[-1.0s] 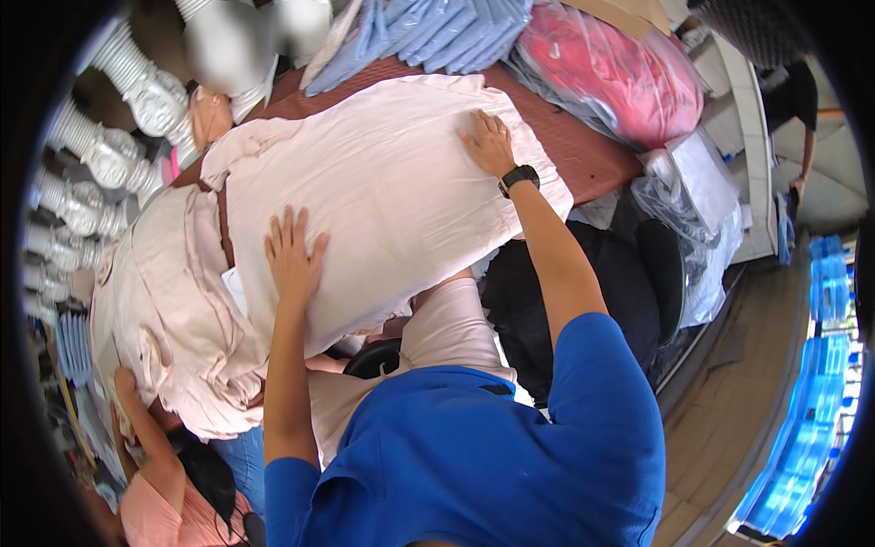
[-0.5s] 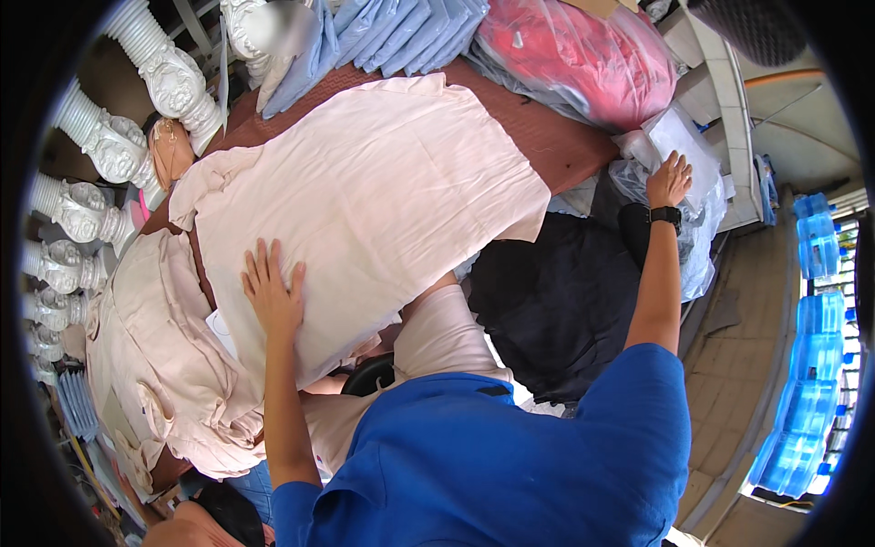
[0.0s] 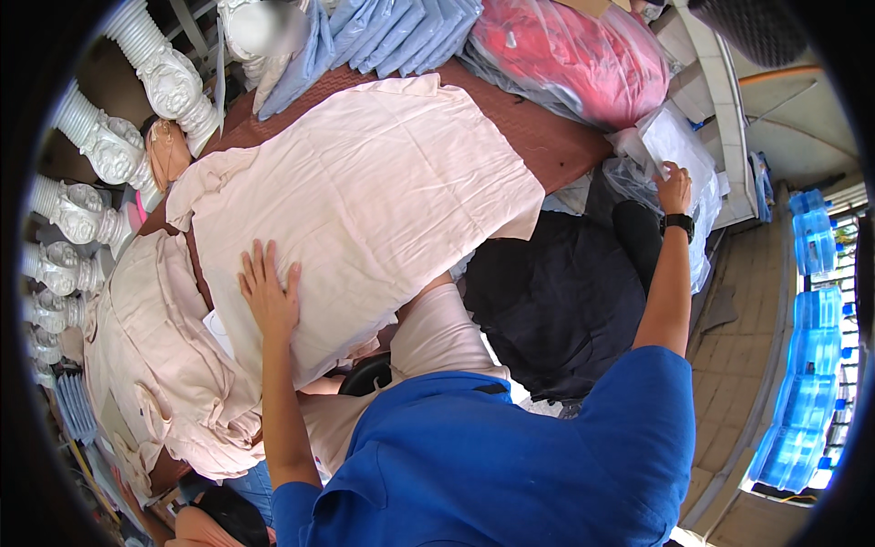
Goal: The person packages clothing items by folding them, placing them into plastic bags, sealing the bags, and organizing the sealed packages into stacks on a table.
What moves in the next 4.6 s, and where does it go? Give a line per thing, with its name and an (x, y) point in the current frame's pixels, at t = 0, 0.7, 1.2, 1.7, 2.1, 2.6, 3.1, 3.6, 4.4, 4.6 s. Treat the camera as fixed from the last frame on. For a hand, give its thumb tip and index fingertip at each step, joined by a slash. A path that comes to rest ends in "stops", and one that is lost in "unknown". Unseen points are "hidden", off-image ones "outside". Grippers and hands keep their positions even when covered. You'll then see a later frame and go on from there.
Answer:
clear plastic bag with white sheet: (675, 148) (592, 120) (329, 284) (336, 285) stops
right hand: (664, 174)/(668, 161) (620, 212)/(615, 179) (449, 245)/(415, 247) (288, 243)/(277, 231) (276, 243)/(279, 240) (273, 249)/(279, 244) stops

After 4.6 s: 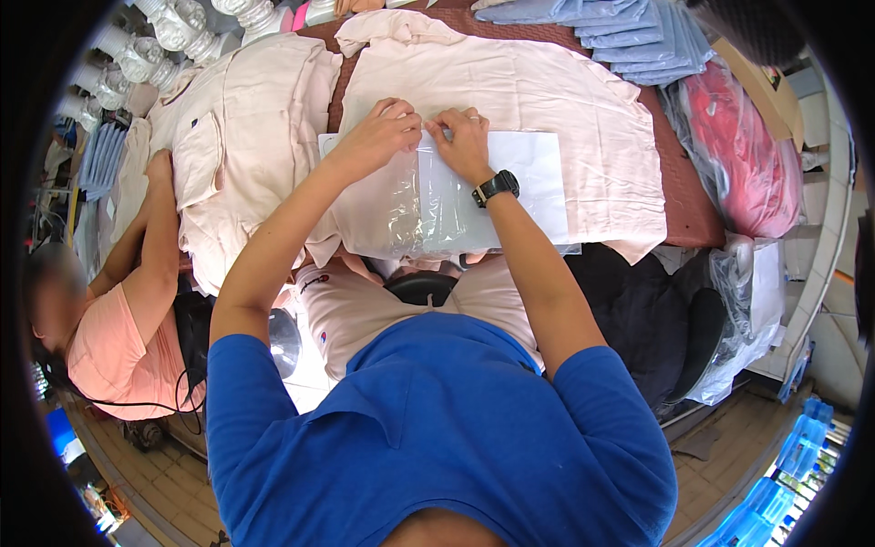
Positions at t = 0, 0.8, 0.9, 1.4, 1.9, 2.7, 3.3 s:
left hand: (404, 144)/(411, 142) (390, 179)/(418, 173) (397, 180)/(419, 173) (396, 177)/(404, 175) (373, 187)/(381, 172) (373, 210)/(383, 209) (391, 221)/(413, 215)

